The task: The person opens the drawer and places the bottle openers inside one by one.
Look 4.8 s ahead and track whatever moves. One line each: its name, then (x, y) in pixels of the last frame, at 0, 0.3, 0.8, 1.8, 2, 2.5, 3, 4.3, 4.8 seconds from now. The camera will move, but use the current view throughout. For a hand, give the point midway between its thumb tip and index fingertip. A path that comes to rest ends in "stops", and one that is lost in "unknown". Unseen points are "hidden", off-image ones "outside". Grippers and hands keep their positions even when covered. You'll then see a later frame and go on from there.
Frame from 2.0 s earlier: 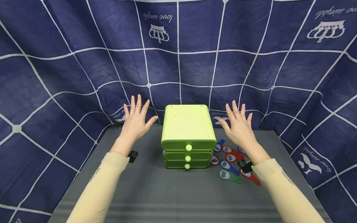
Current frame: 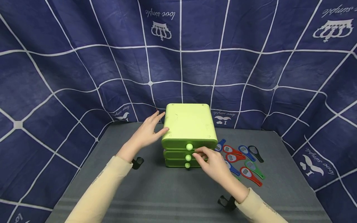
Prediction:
green top drawer with round knob: (190, 144) (190, 144) (189, 144) (189, 149) (189, 152) (191, 160) stops
right hand: (191, 156) (186, 155) (185, 150) (185, 156) (185, 161) (186, 176) (188, 176) (230, 177) (230, 178)

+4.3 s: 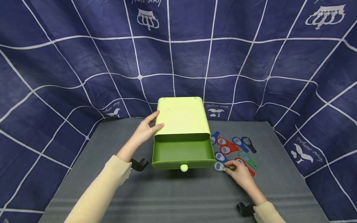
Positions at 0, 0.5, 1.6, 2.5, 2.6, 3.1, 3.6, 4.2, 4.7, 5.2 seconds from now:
dark green bottle opener: (223, 168) (223, 168) (227, 149) (181, 148) (179, 149) (176, 154) stops
right hand: (224, 170) (224, 171) (228, 152) (183, 148) (180, 151) (177, 155) (183, 149) (217, 137) (223, 151) (222, 158)

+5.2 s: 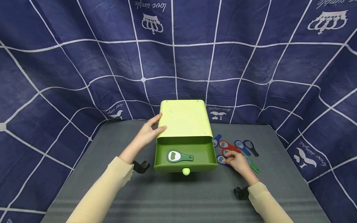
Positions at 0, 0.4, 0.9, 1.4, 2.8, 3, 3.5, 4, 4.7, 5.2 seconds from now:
blue bottle opener: (224, 161) (225, 162) (224, 163) (228, 154) (189, 152) (189, 156) stops
right hand: (224, 161) (224, 163) (225, 165) (229, 155) (189, 150) (187, 153) (187, 152) (201, 144) (238, 155) (245, 168)

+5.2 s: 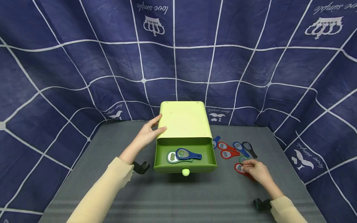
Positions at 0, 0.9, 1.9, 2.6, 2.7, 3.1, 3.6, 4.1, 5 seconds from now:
red bottle opener: (243, 170) (244, 171) (240, 166) (214, 134) (209, 136) (195, 150) (188, 154) stops
right hand: (243, 168) (246, 173) (241, 168) (215, 137) (209, 138) (195, 150) (188, 153) (188, 150) (196, 159)

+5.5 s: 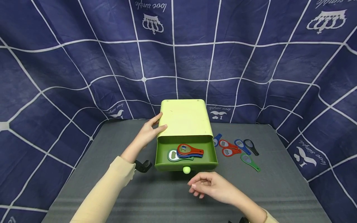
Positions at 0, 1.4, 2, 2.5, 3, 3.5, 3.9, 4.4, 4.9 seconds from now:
green top drawer with round knob: (186, 162) (185, 158) (186, 141) stops
right hand: (188, 189) (182, 170) (182, 148) (182, 145) (183, 145) (182, 148) (183, 158) stops

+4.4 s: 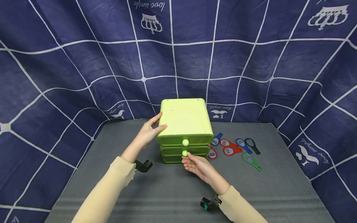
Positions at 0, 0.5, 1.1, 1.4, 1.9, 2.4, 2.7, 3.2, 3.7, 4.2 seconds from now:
green middle drawer with round knob: (185, 151) (185, 151) (185, 160) (185, 164) (185, 167) stops
right hand: (182, 157) (182, 157) (182, 172) (182, 181) (182, 188) (188, 193) (211, 185) (247, 159) (253, 159) (252, 160)

